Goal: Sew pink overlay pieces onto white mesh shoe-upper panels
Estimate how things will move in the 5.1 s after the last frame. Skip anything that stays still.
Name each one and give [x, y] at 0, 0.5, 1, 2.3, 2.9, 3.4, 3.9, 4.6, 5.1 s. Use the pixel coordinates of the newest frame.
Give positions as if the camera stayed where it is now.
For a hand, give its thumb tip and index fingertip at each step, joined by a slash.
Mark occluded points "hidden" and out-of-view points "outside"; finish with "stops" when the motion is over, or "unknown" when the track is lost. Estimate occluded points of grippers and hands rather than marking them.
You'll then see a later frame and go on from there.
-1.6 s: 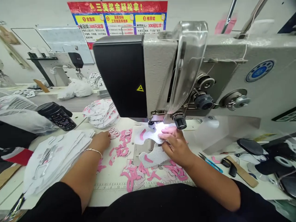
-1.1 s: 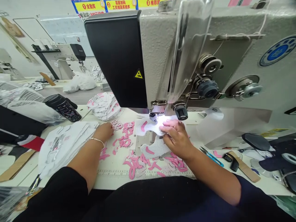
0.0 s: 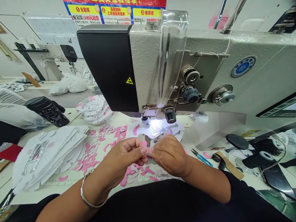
white mesh shoe-upper panel: [160, 133] [157, 135] [154, 136] [150, 135] [153, 131] [154, 131] [153, 131] [152, 133] [153, 137]
curved pink overlay piece: [147, 150] [149, 131] [149, 131] [148, 129] [151, 126] [152, 126] hidden hidden hidden
left hand: [147, 147]/[142, 154] [149, 127]/[146, 128] [148, 128]/[144, 131] [151, 129]/[149, 129] [151, 127]/[149, 125] [151, 128]/[151, 125] [150, 127]/[148, 125] [145, 122]/[143, 119] [141, 133]/[149, 132]
right hand: [153, 155]/[150, 156] [156, 139]/[155, 133] [158, 137]/[152, 133] [160, 134]/[153, 134] [162, 131]/[157, 131] [161, 131]/[155, 129] [161, 131]/[156, 129] [159, 132]/[153, 131] [158, 132]/[155, 131]

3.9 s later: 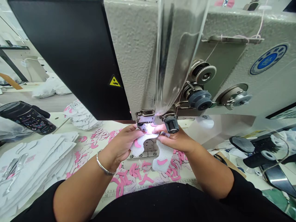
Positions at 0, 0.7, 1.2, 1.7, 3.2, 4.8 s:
white mesh shoe-upper panel: [151, 138] [149, 140] [152, 146] [154, 146] [147, 148] [145, 149]
left hand: [148, 133]/[145, 131] [141, 128]/[139, 124] [138, 141]/[147, 139] [144, 138]/[145, 139] [140, 139]/[145, 134] [135, 145]/[129, 149]
right hand: [160, 136]/[154, 134] [158, 138]/[151, 137] [157, 139]/[153, 137] [157, 138]/[155, 133] [157, 142]/[148, 135] [157, 138]/[153, 135]

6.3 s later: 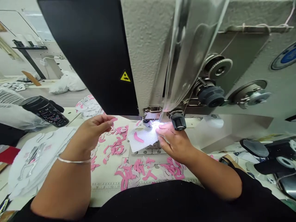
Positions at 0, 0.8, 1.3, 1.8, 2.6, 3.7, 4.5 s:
white mesh shoe-upper panel: [146, 137] [152, 138] [152, 139] [149, 140] [151, 141] stops

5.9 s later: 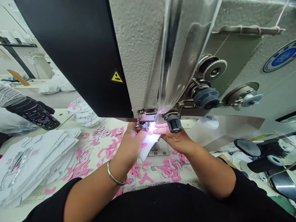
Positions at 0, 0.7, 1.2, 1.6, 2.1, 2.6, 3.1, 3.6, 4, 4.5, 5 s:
white mesh shoe-upper panel: [149, 141] [146, 137] [147, 133] [150, 132] [150, 135] [152, 135] [152, 133] [151, 133] [151, 133] [143, 140] [149, 146]
curved pink overlay piece: [150, 132] hidden hidden hidden hidden hidden hidden hidden hidden [149, 136] [151, 139]
left hand: [148, 132]/[144, 125] [144, 130]/[137, 127] [138, 133]/[138, 133] [140, 132]/[137, 132] [140, 128]/[137, 130] [140, 131]/[139, 136] [140, 135]/[140, 141] [140, 133]/[140, 140] [142, 129]/[138, 134] [148, 149]/[148, 145] [140, 142]/[143, 150]
right hand: [159, 135]/[154, 136] [159, 139]/[151, 135] [158, 141]/[151, 135] [156, 146]/[150, 134] [156, 147]/[149, 134] [151, 148]/[148, 135] [152, 150]/[148, 143] [153, 148]/[149, 144] [151, 147]/[151, 139] [164, 136]/[158, 139] [164, 133]/[160, 138]

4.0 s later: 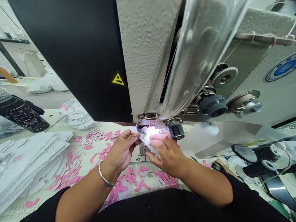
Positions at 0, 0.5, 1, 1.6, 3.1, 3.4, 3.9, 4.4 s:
white mesh shoe-upper panel: [149, 138] [141, 145] [147, 151] [150, 151] hidden [153, 158] [148, 158] [148, 161]
curved pink overlay piece: hidden hidden hidden hidden hidden [169, 162] [169, 174] [163, 175]
curved pink overlay piece: hidden [147, 140] [149, 145] [149, 146] hidden [145, 164] [145, 163] [147, 162]
left hand: [140, 134]/[136, 139] [146, 154]/[146, 151] [138, 148]/[141, 156] [146, 161]/[143, 168] [122, 138]/[124, 139] [141, 150]/[138, 153] [122, 137]/[119, 141] [72, 181]/[71, 181]
right hand: [149, 152]/[149, 145] [162, 141]/[156, 144] [163, 138]/[158, 143] [163, 137]/[159, 143] unknown

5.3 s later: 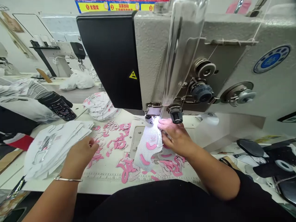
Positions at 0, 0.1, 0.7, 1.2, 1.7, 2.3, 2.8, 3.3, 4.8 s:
white mesh shoe-upper panel: [154, 146] [153, 146] [157, 133] [154, 143] [152, 145] [152, 146] [150, 147] [149, 145] [151, 142]
curved pink overlay piece: [151, 147] [152, 146] [151, 146] [151, 146] [151, 148] [150, 149] [150, 151] [147, 147] [147, 141]
curved pink overlay piece: [95, 142] [100, 143] [159, 147] [148, 128] [154, 130] [154, 129] [153, 131] [153, 127] [154, 125]
right hand: [163, 132]/[157, 127] [163, 133]/[157, 127] [160, 149]/[158, 150] [164, 134]/[160, 131] [162, 136]/[158, 132] [162, 137]/[155, 131] [163, 138]/[155, 134] [161, 134]/[155, 131] [160, 132]/[155, 128]

